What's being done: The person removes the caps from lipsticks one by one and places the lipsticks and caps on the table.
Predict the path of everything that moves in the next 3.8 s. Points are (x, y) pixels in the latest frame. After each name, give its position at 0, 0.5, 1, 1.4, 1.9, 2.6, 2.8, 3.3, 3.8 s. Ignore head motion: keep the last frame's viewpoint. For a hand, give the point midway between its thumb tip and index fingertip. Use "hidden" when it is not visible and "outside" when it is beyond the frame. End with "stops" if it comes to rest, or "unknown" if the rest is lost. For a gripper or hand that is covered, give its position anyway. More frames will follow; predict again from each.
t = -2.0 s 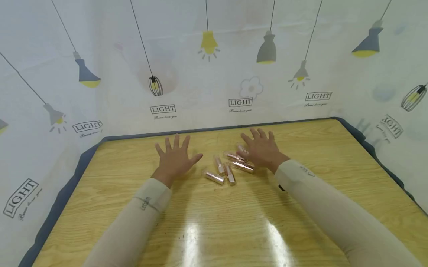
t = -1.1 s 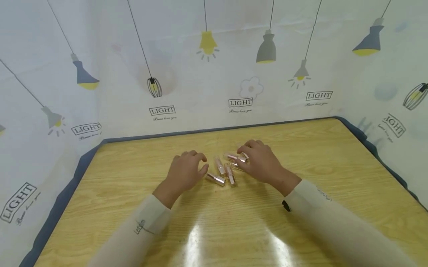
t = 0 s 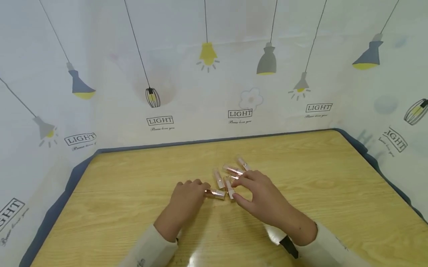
rose-gold lipstick: (216, 194) (214, 194) (213, 195) (215, 190) (225, 189) (228, 194) (227, 196) (226, 198) (226, 199)
clear lipstick cap: (209, 193) (207, 195) (206, 196) (208, 191) (217, 190) (219, 195) (217, 197) stops
left hand: (208, 191) (206, 193) (205, 193) (207, 191) (215, 191) (223, 193) (225, 195) (224, 199) (223, 200)
right hand: (232, 190) (230, 193) (228, 194) (230, 189) (226, 184) (229, 193) (227, 195) (228, 198) (230, 199)

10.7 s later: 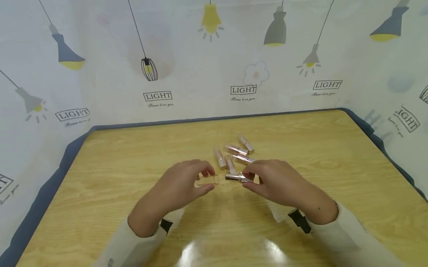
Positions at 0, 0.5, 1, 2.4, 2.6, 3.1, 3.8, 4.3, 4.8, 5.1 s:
rose-gold lipstick: (239, 177) (238, 173) (232, 176) (229, 176) (229, 176) (228, 177) stops
clear lipstick cap: (209, 180) (209, 174) (214, 172) (217, 179) stops
left hand: (214, 180) (216, 175) (220, 173) (219, 181) (218, 181) (218, 178) (213, 171) (214, 170) (216, 167) (224, 161)
right hand: (243, 183) (241, 174) (232, 178) (229, 180) (229, 179) (230, 181) (245, 159) (245, 161) (245, 162) (243, 164)

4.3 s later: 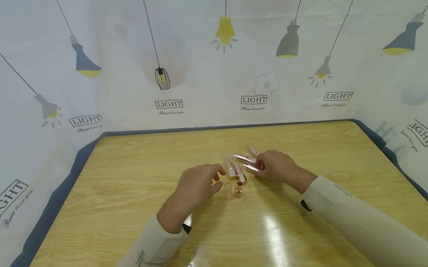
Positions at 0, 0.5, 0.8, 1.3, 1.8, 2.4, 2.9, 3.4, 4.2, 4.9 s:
rose-gold lipstick: (253, 168) (257, 169) (257, 170) (251, 185) stops
clear lipstick cap: (247, 166) (250, 166) (249, 167) (243, 184) (243, 188) (241, 185) stops
left hand: (225, 179) (227, 175) (236, 171) (248, 183) (248, 187) (247, 185) (245, 187) stops
right hand: (255, 170) (256, 172) (255, 174) (249, 186) (250, 191) (252, 190) (250, 192) (252, 191) stops

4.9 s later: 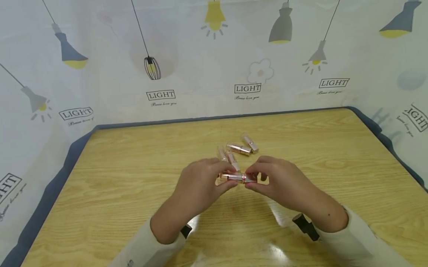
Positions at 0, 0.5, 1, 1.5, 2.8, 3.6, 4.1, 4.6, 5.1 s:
rose-gold lipstick: (243, 178) (245, 176) (249, 169) (243, 183) (236, 191) stops
clear lipstick cap: (230, 177) (223, 174) (215, 172) (211, 178) (221, 189) (224, 192) stops
left hand: (235, 177) (231, 174) (224, 170) (220, 172) (224, 188) (223, 187) (220, 180) (220, 173) (222, 174)
right hand: (246, 181) (249, 180) (250, 172) (242, 184) (235, 193) (246, 186) (241, 166) (235, 168) (241, 167)

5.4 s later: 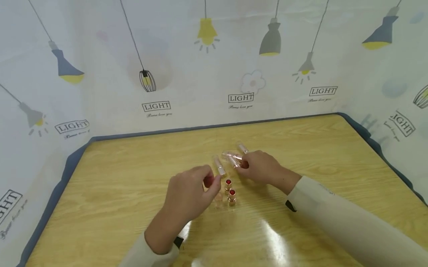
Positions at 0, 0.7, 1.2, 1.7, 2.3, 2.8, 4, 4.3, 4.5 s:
rose-gold lipstick: (236, 163) (229, 169) (224, 176) (226, 177) (229, 178) (229, 177) (235, 172) (238, 169) (238, 168)
clear lipstick cap: (232, 159) (222, 161) (217, 171) (218, 174) (219, 176) (219, 176) (210, 173) (205, 167) (203, 164)
left hand: (214, 181) (213, 164) (220, 169) (220, 172) (221, 175) (221, 176) (212, 172) (209, 165) (209, 162)
right hand: (241, 170) (234, 177) (230, 183) (231, 182) (233, 179) (233, 179) (239, 175) stops

